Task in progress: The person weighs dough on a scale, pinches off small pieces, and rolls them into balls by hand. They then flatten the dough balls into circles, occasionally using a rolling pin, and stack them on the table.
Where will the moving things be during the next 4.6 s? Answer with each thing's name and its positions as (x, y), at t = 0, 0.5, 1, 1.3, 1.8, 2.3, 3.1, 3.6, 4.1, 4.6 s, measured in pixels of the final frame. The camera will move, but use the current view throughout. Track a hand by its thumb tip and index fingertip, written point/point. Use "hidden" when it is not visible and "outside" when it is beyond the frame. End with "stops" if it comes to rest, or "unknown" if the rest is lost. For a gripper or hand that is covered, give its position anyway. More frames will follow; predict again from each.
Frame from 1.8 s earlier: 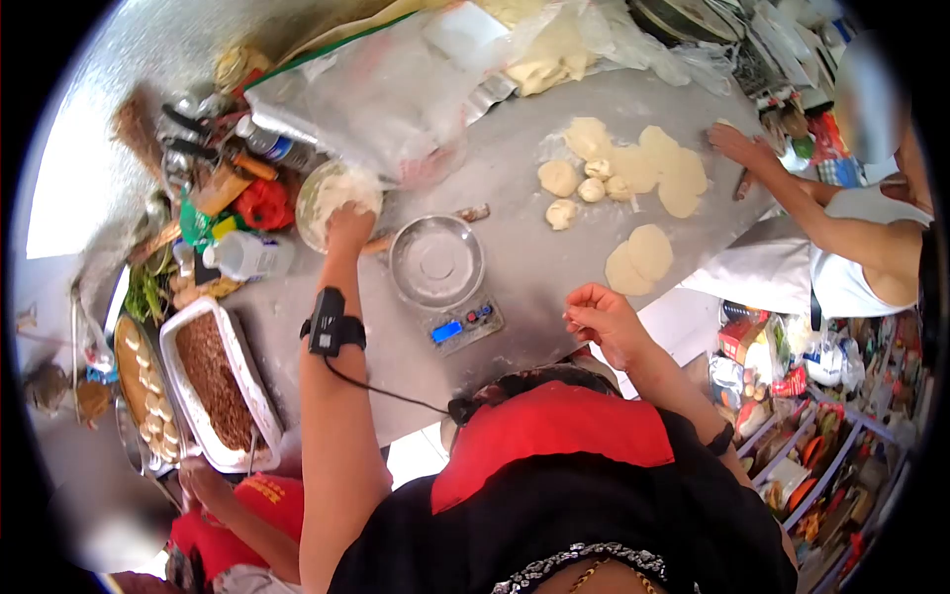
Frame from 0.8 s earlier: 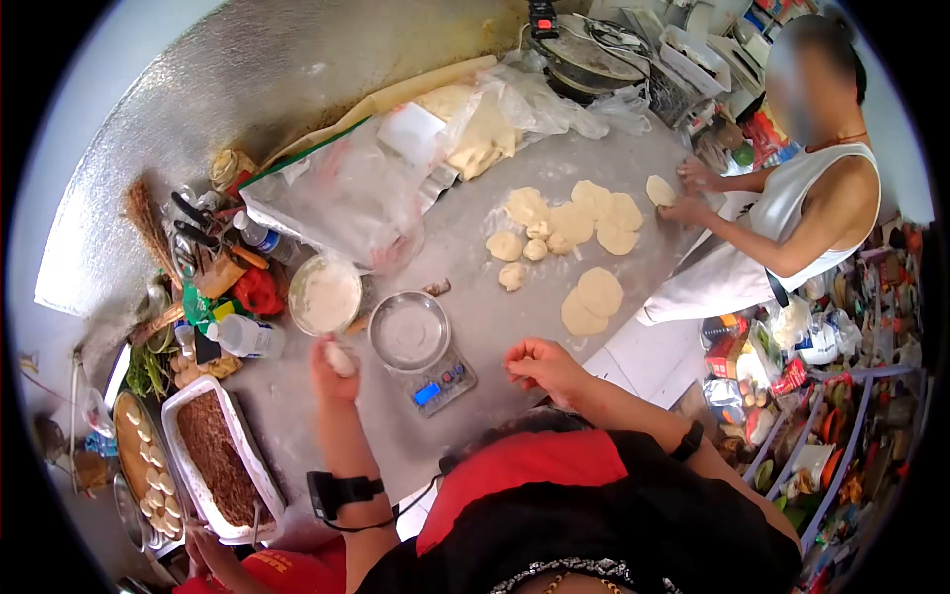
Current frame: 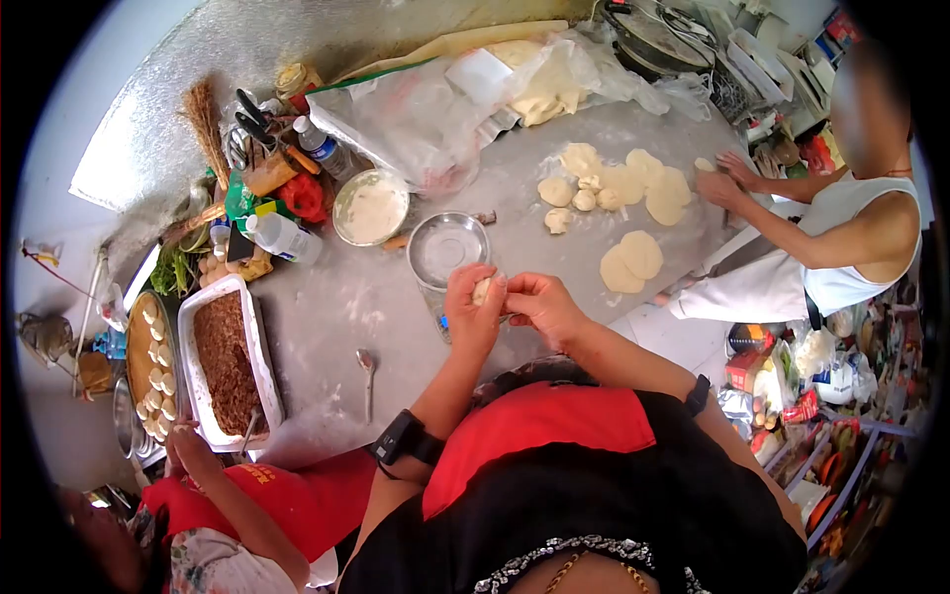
small pale dough ball: (482, 291) (445, 240) stops
small dough scrap: hidden (540, 295) (544, 304) (545, 301) (532, 311) (544, 315) (548, 319) (551, 326) (555, 317) (546, 271)
left hand: (499, 284)/(490, 273) (406, 236)/(420, 233) (404, 268)/(408, 265) (433, 302)/(407, 295) (490, 335)/(475, 301) (486, 335)/(467, 302) (483, 354)/(475, 324) (466, 329)/(419, 319) (440, 314)/(415, 305) (449, 238)/(433, 226)
right hand: (503, 297)/(499, 292) (540, 272)/(541, 276) (542, 292)/(542, 288) (544, 287)/(545, 286) (525, 299)/(524, 296) (540, 302)/(537, 300) (544, 309)/(543, 305) (545, 313)/(545, 309) (550, 304)/(549, 303) (534, 275)/(534, 272)

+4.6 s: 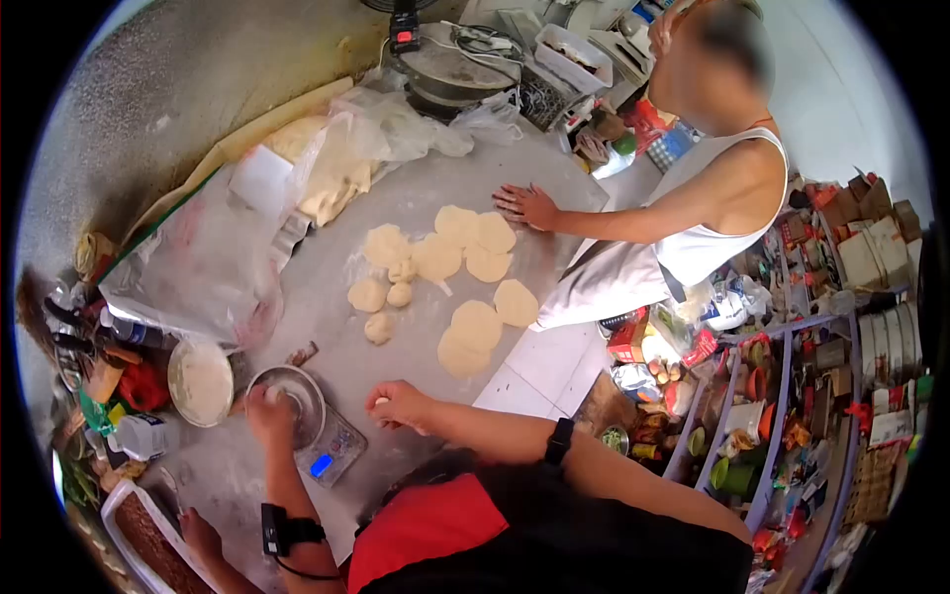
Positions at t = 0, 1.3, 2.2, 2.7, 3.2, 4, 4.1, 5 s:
small pale dough ball: (276, 394) (314, 442) (278, 414) (278, 414) (276, 398) (274, 420) stops
small dough scrap: (382, 404) (371, 488) hidden hidden (373, 441) (375, 440) (389, 444) hidden
left hand: (280, 394)/(261, 385) (315, 440)/(311, 439) (256, 471)/(259, 464) (254, 443)/(253, 433) (289, 400)/(272, 387) (244, 427)/(254, 416) (243, 438)/(248, 427) (254, 458)/(254, 450)
right hand: (371, 413)/(370, 408) (373, 482)/(367, 477) (380, 453)/(383, 443) (377, 452)/(373, 444) (353, 434)/(354, 429) (362, 431)/(354, 429) (377, 436)/(371, 434) (384, 454)/(383, 449)

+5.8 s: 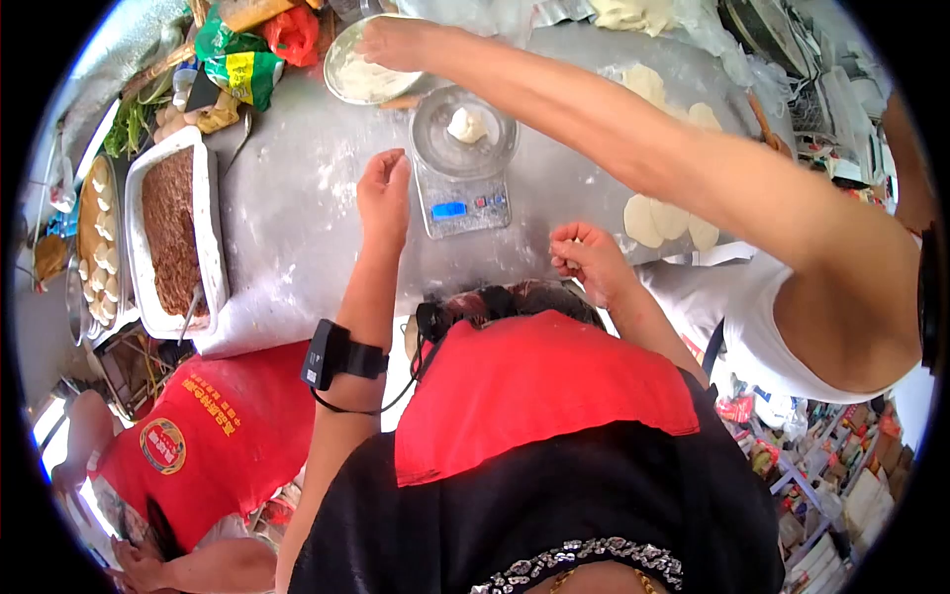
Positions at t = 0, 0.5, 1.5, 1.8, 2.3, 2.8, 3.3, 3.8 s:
small pale dough ball: (466, 125) (466, 104) (623, 186) stops
large dough ball: (608, 104) (608, 104) (607, 104) (600, 89) (585, 64) stops
left hand: (406, 163)/(403, 153) (480, 114)/(459, 103) (612, 109)/(584, 92) (621, 115)/(609, 110) (649, 106)/(643, 79) (626, 159)/(634, 138) (645, 150)/(659, 127) (626, 163)/(635, 134)
right hand: (557, 243)/(558, 239) (582, 243)/(582, 237) (674, 209)/(671, 201) (780, 162)/(783, 159) (858, 341)/(858, 340) (804, 293)/(803, 290) (738, 244)/(732, 237) (694, 227)/(690, 220)

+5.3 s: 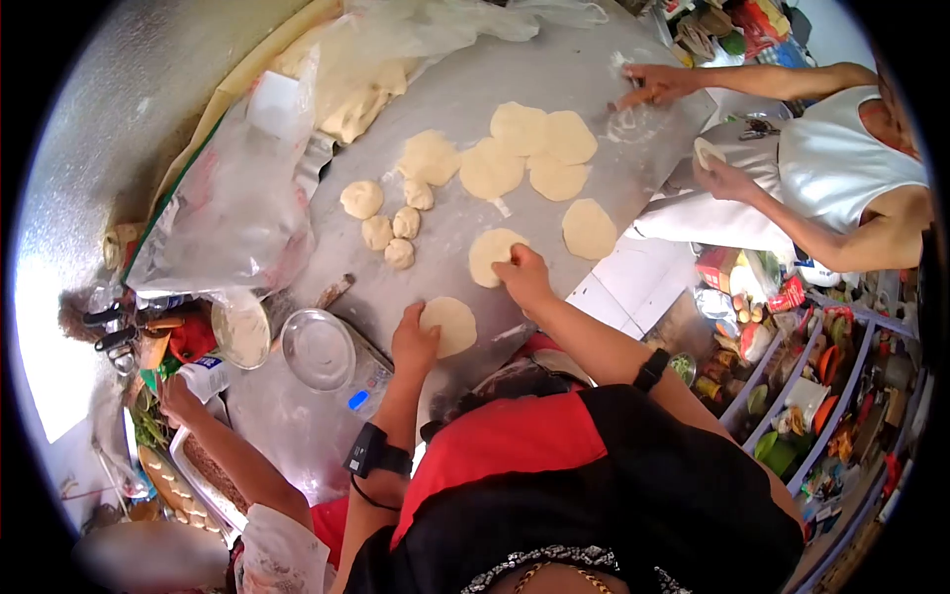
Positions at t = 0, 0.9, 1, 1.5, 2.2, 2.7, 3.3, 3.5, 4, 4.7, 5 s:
small dough scrap: hidden (501, 329) (503, 343) (505, 299) (508, 239) stops
flat dough circle: (447, 327) (441, 332) (443, 331) (443, 324) (471, 297) (348, 409) hidden hidden hidden hidden hidden
flat dough circle: (497, 257) (470, 257) (470, 257) (470, 257) hidden hidden hidden hidden hidden hidden hidden
stack of dough circles: (552, 146) (552, 146) (552, 146) (552, 146) (547, 146) (539, 136) (536, 162) (532, 163) (520, 138) (421, 356) (300, 450)
left hand: (436, 328)/(422, 308) (420, 357)/(400, 341) (430, 349)/(412, 338) (402, 283)/(382, 275) (463, 301)/(443, 299) (337, 422)/(330, 428) (385, 358)/(366, 343) (409, 344)/(393, 330) (422, 339)/(408, 326) (357, 362)/(394, 312) (293, 479)/(289, 451)
right hand: (496, 266)/(501, 265) (491, 316)/(486, 324) (489, 329)/(486, 334) (569, 218)/(570, 208) (568, 146)/(582, 143) (558, 137)/(562, 128) (559, 173)/(578, 154) (545, 176)/(551, 163) (520, 126)/(531, 108) (446, 249)/(436, 225) (528, 194)/(532, 169)

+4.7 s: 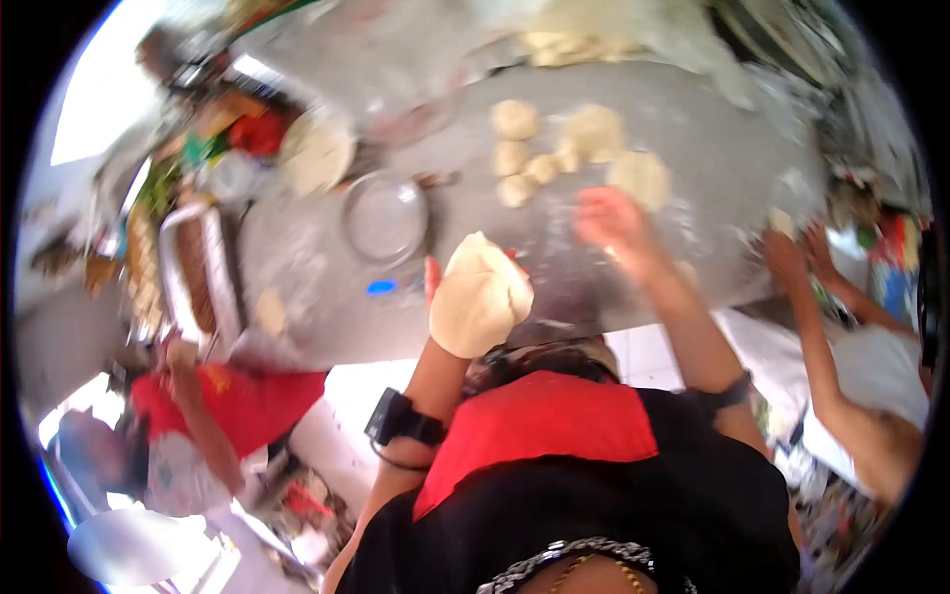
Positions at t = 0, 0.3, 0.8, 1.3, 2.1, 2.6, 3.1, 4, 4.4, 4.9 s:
stack of dough circles: (479, 296) (291, 297) (293, 289) stops
flat dough circle: (673, 291) (673, 291) (659, 284) (516, 273) (509, 271) (495, 248) (495, 248) (357, 268) (378, 209) (378, 209)
flat dough circle: (638, 180) (638, 180) (638, 180) (634, 179) (521, 264) (534, 287) (336, 270) (276, 245) stops
wooden-handled knife: (436, 180) (436, 180) (436, 180) (436, 180) (436, 180) (436, 180) (436, 180) (436, 180) (422, 156) (408, 140)
left hand: (423, 263)/(492, 243) (268, 321)/(280, 292) (349, 288)/(357, 278) (486, 251)/(524, 248) (478, 258)/(504, 244) (445, 264)/(477, 253) (291, 283)/(310, 261) (335, 301)/(335, 292) (332, 326)/(333, 317) (330, 320)/(331, 312)
right hand: (583, 226)/(585, 199) (658, 229)/(674, 212) (661, 287)/(672, 279) (637, 195)/(654, 181) (544, 257)/(537, 238) (534, 290)/(517, 260) (457, 301)/(456, 283) (368, 259)/(377, 242) (436, 147)/(434, 154) (466, 253)/(472, 228)

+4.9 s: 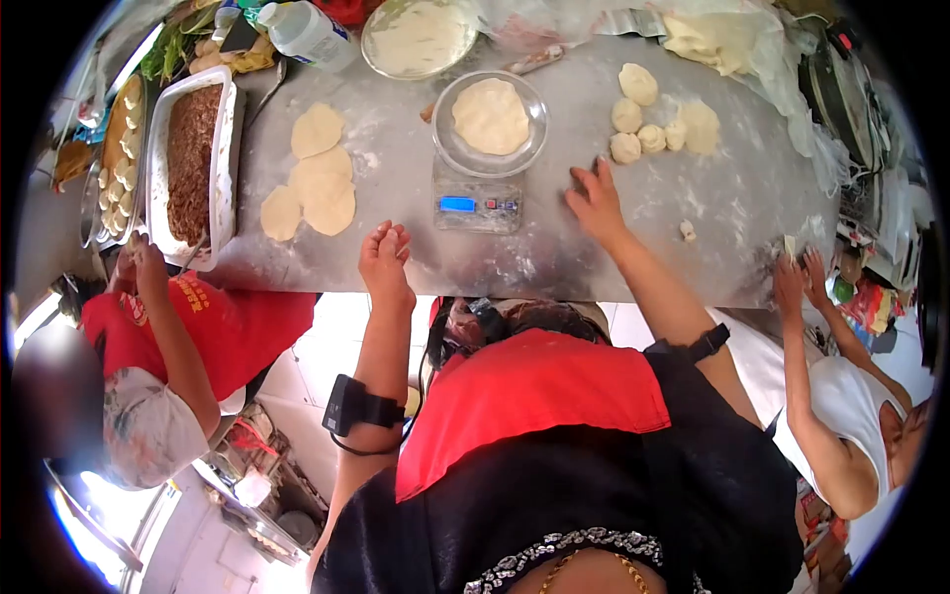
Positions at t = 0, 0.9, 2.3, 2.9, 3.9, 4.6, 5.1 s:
small dough scrap: (687, 230) (670, 227) (634, 231) (619, 219) (612, 234) (597, 211) (615, 197)
left hand: (390, 232)/(388, 223) (433, 208)/(430, 196) (415, 194)/(414, 191) (619, 247)/(609, 237) (474, 116)/(471, 108) (413, 146)/(412, 139) (435, 132)/(435, 126)
right hand: (570, 193)/(578, 170) (672, 224)/(679, 211) (645, 228)/(640, 212) (628, 230)/(628, 210) (621, 235)/(619, 216) (604, 212)/(601, 199) (617, 200)/(617, 181)

